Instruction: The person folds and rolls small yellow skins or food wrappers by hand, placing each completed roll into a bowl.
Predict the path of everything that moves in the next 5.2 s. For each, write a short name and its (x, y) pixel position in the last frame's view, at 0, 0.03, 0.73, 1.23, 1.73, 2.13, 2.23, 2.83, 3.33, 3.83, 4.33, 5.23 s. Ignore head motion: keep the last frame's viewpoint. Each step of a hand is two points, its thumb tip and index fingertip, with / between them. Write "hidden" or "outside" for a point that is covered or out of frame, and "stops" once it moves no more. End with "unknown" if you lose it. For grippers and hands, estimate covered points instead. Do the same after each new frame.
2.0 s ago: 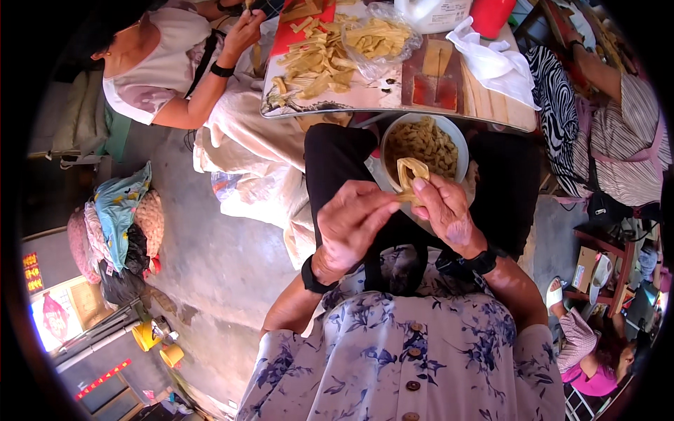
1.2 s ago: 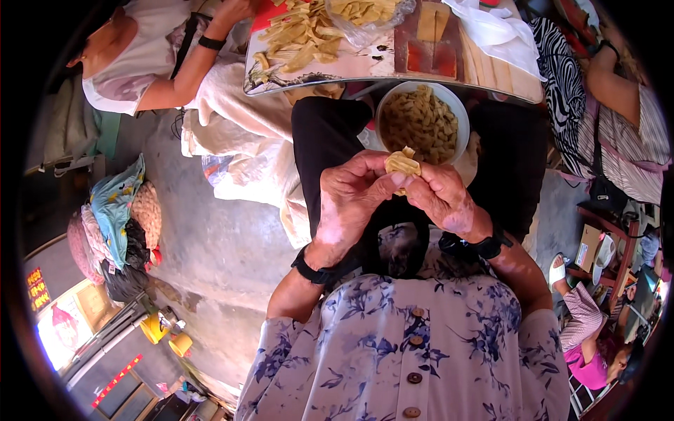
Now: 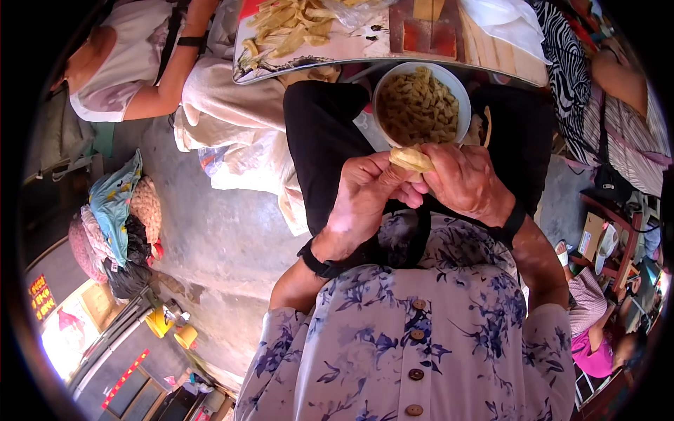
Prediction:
yellow tofu skin strip: (411, 159) (412, 159) (409, 182) (424, 169) (424, 200) (423, 84) (428, 65) (438, 31) (457, 84) hidden hidden (390, 129)
left hand: (409, 163)/(421, 162) (408, 161)/(421, 163) (385, 191)/(385, 205) (424, 189)/(435, 153) (396, 201)/(388, 200) (386, 79)/(384, 79) (395, 60)/(392, 66) (411, 21)/(410, 29) (411, 75)/(406, 70) (424, 191)/(426, 175) (409, 193)/(414, 169) (387, 154)/(397, 129)
right hand: (421, 164)/(429, 151) (421, 164)/(430, 151) (446, 182)/(448, 171) (442, 170)/(445, 166) (451, 203)/(456, 194) (457, 84)/(460, 87) (457, 65)/(463, 71) (467, 34)/(470, 44) (478, 90)/(480, 99) (434, 190)/(441, 188) (413, 183)/(423, 182) (401, 166)/(402, 164)

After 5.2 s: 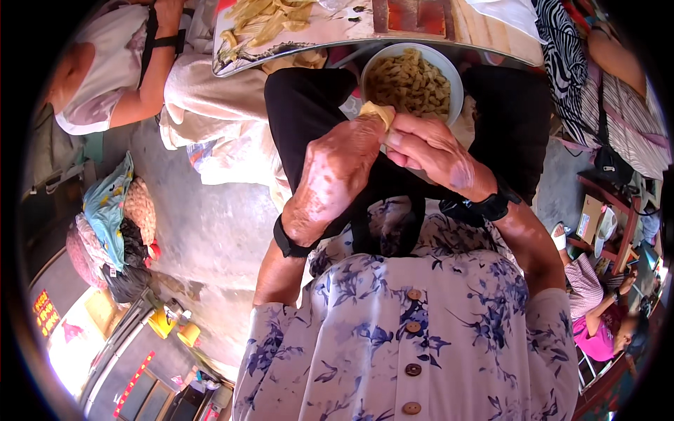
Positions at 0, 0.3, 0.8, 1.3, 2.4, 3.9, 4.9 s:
yellow tofu skin strip: (377, 112) (385, 119) (394, 116) (386, 136) (397, 130) (409, 157) (417, 11)
left hand: (375, 137)/(385, 112) (389, 148)/(398, 136) (369, 134)/(364, 120) (371, 131)/(369, 113) (399, 142)/(406, 129) (406, 176)/(411, 141) (385, 1)/(389, 7)
right hand: (391, 149)/(392, 148) (389, 132)/(394, 153) (404, 113)/(386, 119) (389, 141)/(397, 146) (402, 144)/(403, 131) (437, 157)/(437, 149) (443, 15)/(448, 21)

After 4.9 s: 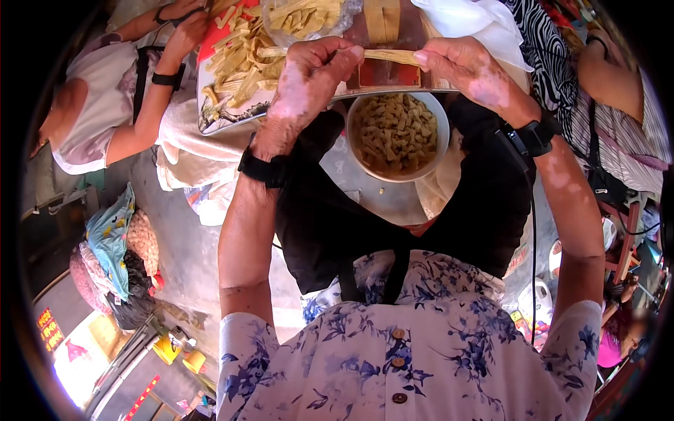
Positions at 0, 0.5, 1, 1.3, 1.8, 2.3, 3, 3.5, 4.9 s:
yellow tofu skin strip: (392, 56) (418, 62) (433, 92) (438, 107) (365, 176) (385, 193) (387, 191) (390, 193) (379, 196)
left hand: (357, 50)/(363, 54) (360, 54)/(359, 63) (405, 162)/(399, 125) (435, 205)/(440, 211) (377, 195)/(371, 188) (369, 166)/(368, 158) (369, 201)/(373, 202) (380, 205)/(385, 184) (374, 198)/(387, 197)
right hand: (418, 57)/(426, 61) (431, 60)/(444, 65) (451, 99)/(435, 123) (454, 114)/(431, 138) (385, 180)/(377, 189) (374, 203)/(376, 209) (377, 195)/(367, 187) (384, 199)/(371, 184) (389, 191)/(385, 172)

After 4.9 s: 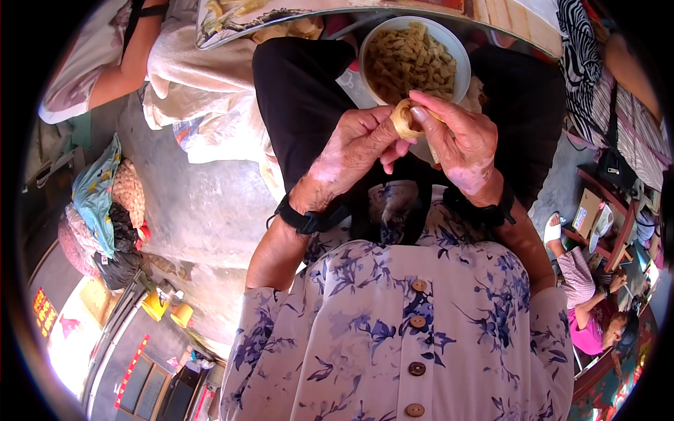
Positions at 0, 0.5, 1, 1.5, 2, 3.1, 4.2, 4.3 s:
yellow tofu skin strip: (406, 118) (420, 115) (426, 107) (429, 106) (427, 114) outside (446, 63) (443, 65)
left hand: (402, 119)/(414, 122) (400, 129)/(392, 149) (390, 146)/(388, 145) (413, 116)/(417, 92) (424, 120)/(432, 97) outside (375, 7)/(395, 29) (374, 10)/(392, 31)
right hand: (419, 114)/(418, 91) (443, 105)/(436, 89) (461, 87)/(449, 96) (450, 95)/(439, 109) (444, 109)/(435, 97) outside (467, 57)/(457, 52) (464, 61)/(453, 55)

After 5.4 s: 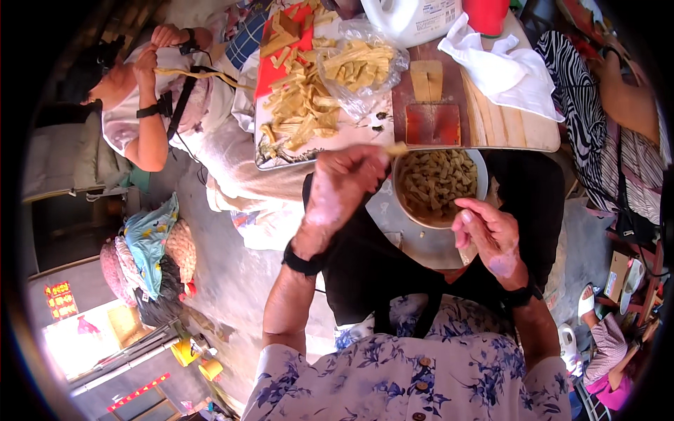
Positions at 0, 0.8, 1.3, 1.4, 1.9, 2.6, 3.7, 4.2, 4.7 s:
left hand: (383, 157)/(387, 155) (330, 197)/(336, 187) (347, 204)/(350, 194) (346, 201)/(350, 193) (344, 198)/(345, 192) (351, 196)/(353, 191) (354, 194)/(356, 191) (353, 194)/(355, 191) (388, 217)/(395, 202)
right hand: (465, 216)/(456, 201) (551, 200)/(546, 194) (507, 223)/(505, 224) (508, 227)/(509, 225) (475, 200)/(474, 200) (488, 203)/(489, 202) (494, 196)/(495, 191) (495, 194)/(491, 187) (491, 234)/(489, 222)

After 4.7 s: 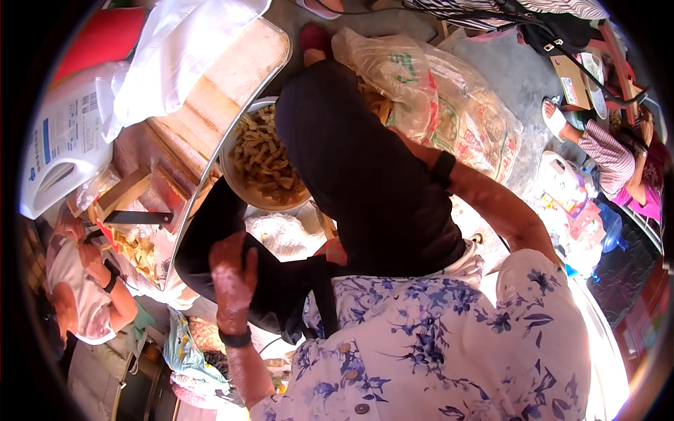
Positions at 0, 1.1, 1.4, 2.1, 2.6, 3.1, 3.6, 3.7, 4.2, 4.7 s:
long yellow tofu skin strip: hidden hidden hidden (248, 270) (220, 279) (203, 281) (175, 282) (193, 329) (266, 384) (271, 413)
left hand: (249, 248)/(243, 231) (342, 192)/(329, 166) (339, 203)/(336, 183) (177, 365)/(180, 369) (134, 420)/(128, 414) unknown
right hand: (372, 155)/(361, 143) (369, 178)/(358, 165) (370, 176)/(357, 163) (376, 151)/(363, 138) (380, 150)/(366, 146) (383, 157)/(369, 156) (364, 45)/(349, 34) (257, 160)/(232, 139) (313, 416)/(286, 410) (326, 399)/(326, 393)

